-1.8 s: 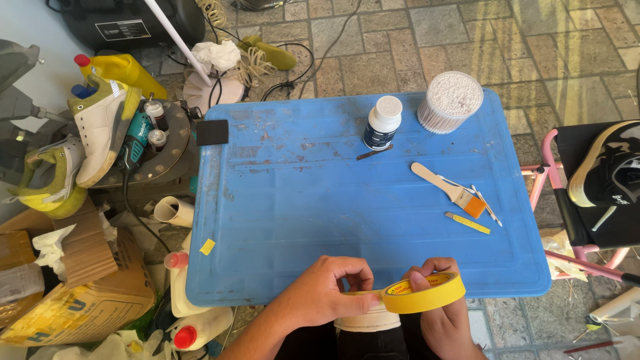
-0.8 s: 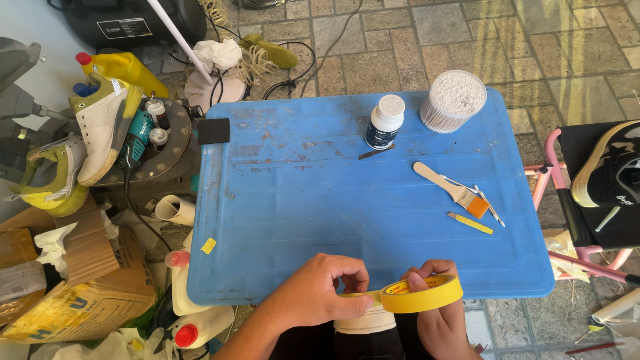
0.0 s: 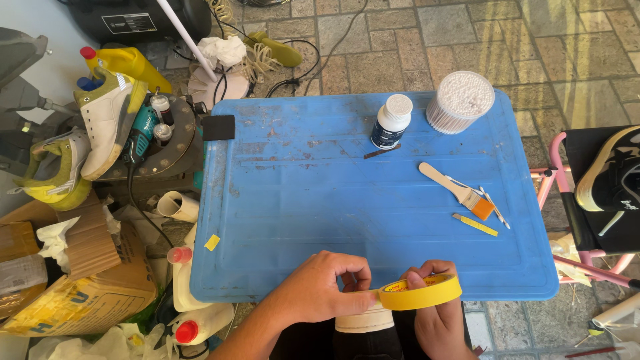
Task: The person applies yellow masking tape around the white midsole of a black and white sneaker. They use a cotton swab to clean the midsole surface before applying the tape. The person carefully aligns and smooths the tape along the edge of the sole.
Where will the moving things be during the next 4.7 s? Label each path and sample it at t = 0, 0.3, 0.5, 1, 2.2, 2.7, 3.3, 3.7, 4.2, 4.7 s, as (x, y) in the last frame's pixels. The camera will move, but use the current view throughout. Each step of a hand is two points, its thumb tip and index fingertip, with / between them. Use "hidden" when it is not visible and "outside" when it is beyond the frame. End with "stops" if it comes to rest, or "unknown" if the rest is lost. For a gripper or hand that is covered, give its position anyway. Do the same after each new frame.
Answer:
yellow masking tape roll: (420, 292) (417, 292) (409, 293) (401, 296) (393, 289) stops
black and white star sneaker: (365, 330) (362, 330) (357, 331) (348, 335) stops
left hand: (374, 302)/(360, 294) (371, 303)/(357, 293) (363, 306)/(349, 295) (348, 310)/(337, 298) (339, 308)/(329, 299) (342, 309)/(329, 300) (346, 306)/(333, 300) (340, 309)/(327, 300) stops
right hand: (416, 279)/(420, 274) (413, 280)/(417, 274) (405, 282)/(410, 275) (398, 284)/(403, 277) (390, 281)/(396, 273) stops

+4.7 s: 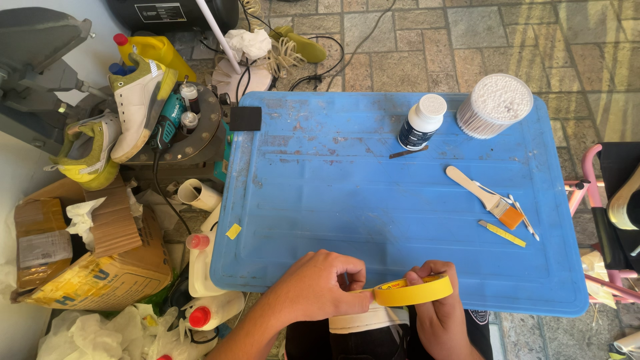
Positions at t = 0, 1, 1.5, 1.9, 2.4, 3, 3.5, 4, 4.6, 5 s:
yellow masking tape roll: (413, 290) (412, 293) (415, 296) (416, 295) (413, 296) (413, 301) (417, 306) (415, 305) (411, 299) (410, 298)
left hand: (368, 303)/(349, 296) (368, 308)/(349, 300) (369, 304)/(350, 299) (374, 305)/(348, 301) (374, 303)/(351, 298) (369, 311)/(353, 305) (366, 308)/(356, 301) (371, 357)/(365, 300) (365, 351)/(364, 305) (366, 350)/(364, 303)
right hand: (411, 281)/(418, 273) (412, 283)/(418, 276) (416, 286)/(424, 278) (416, 285)/(423, 277) (412, 286)/(420, 278) (408, 289)/(416, 279) (403, 297)/(425, 286) (402, 296)/(426, 286) (402, 289)/(423, 282) (402, 286)/(424, 279)

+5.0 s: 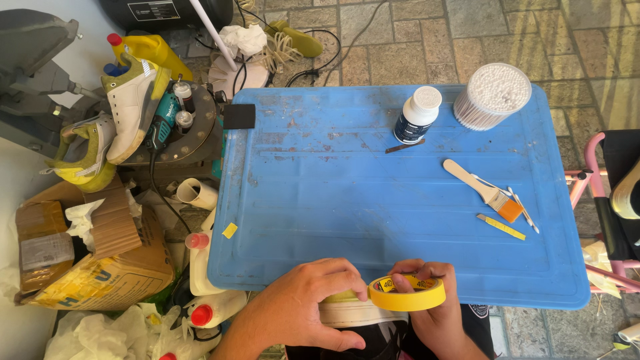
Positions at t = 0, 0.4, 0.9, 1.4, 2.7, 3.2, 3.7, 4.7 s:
yellow masking tape roll: (407, 292) (407, 293) (406, 292) (406, 290) (399, 295) (396, 293) (393, 292) (388, 292)
left hand: (359, 345)/(358, 299) (360, 345)/(360, 299) (361, 344)/(366, 302) (357, 336)/(363, 295) (347, 307)/(350, 287) (348, 309)/(355, 299) (340, 306)/(355, 302) (332, 306)/(345, 294)
right hand: (399, 280)/(421, 274) (398, 280)/(420, 274) (398, 281)/(419, 274) (397, 284)/(417, 276) (391, 288)/(411, 279) (389, 288)/(410, 279) (388, 289)/(406, 278) (385, 285)/(404, 274)

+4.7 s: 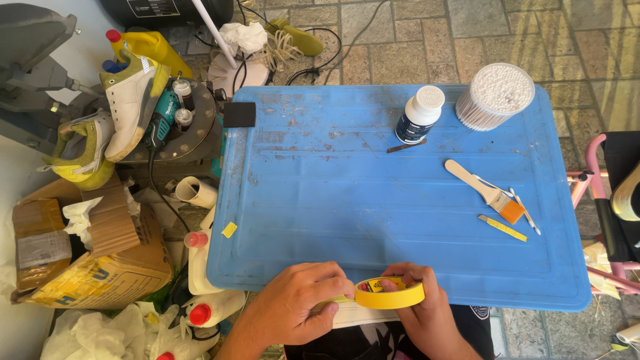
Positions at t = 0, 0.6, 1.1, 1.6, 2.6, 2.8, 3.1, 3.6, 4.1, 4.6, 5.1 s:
yellow masking tape roll: (389, 293) (385, 295) (380, 304) (381, 298) (375, 303) (375, 301) (378, 302) (404, 250) stops
black and white star sneaker: (365, 333) (361, 336) (356, 341) (361, 338) (344, 342) (343, 343) (344, 342) (363, 335) (349, 343) (319, 296) (318, 244)
left hand: (333, 307)/(346, 295) (331, 311)/(349, 305) (339, 306)/(329, 302) (345, 298)/(336, 298) (343, 299)/(333, 300) (342, 300)/(335, 295) (344, 306)/(336, 296) (343, 301)/(337, 301) (332, 316)/(327, 313) (247, 244)/(247, 213) (318, 219)/(328, 166)
right hand: (386, 286)/(405, 275) (384, 290)/(399, 275) (379, 295)/(394, 284) (394, 316)/(389, 296) (354, 331)/(357, 305) (357, 331)/(359, 305) (360, 330)/(363, 310) (386, 282)/(392, 266) (368, 340)/(347, 309) (341, 336)/(355, 258) (369, 309)/(368, 253)

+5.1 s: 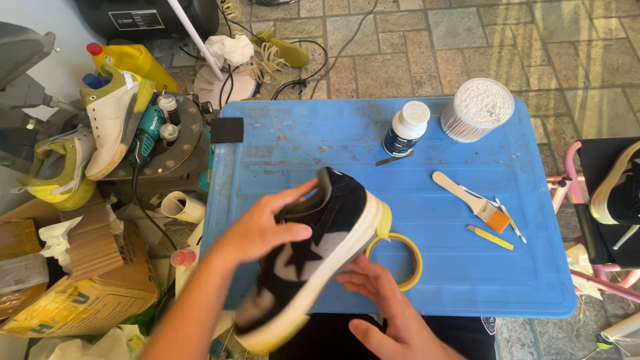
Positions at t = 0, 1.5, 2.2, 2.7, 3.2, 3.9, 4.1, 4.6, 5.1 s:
black and white star sneaker: (310, 260) (306, 222) stops
left hand: (310, 235)/(318, 181) (390, 274)/(373, 264) (379, 272)/(371, 267) (382, 275)/(369, 268) (376, 271)/(368, 266) (369, 267)/(363, 268) (371, 275)/(357, 268) (373, 273)/(353, 279) (373, 271)/(345, 270)
right hand: (362, 325)/(360, 268) (384, 261)/(385, 205) (382, 264)/(386, 207) stops

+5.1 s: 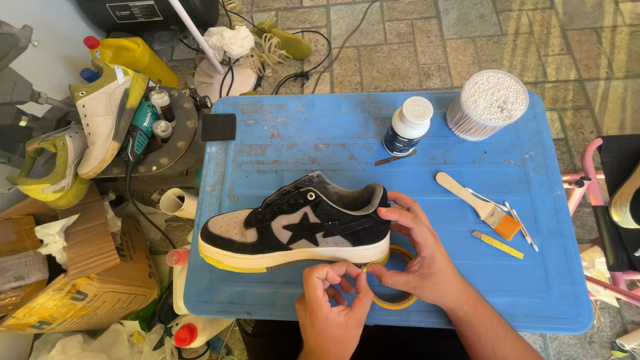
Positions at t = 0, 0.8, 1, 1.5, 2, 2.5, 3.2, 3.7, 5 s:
left hand: (367, 277)/(337, 275) (362, 273)/(349, 273) (361, 270)/(351, 271) (364, 276)/(353, 271) (362, 269)/(354, 275) stops

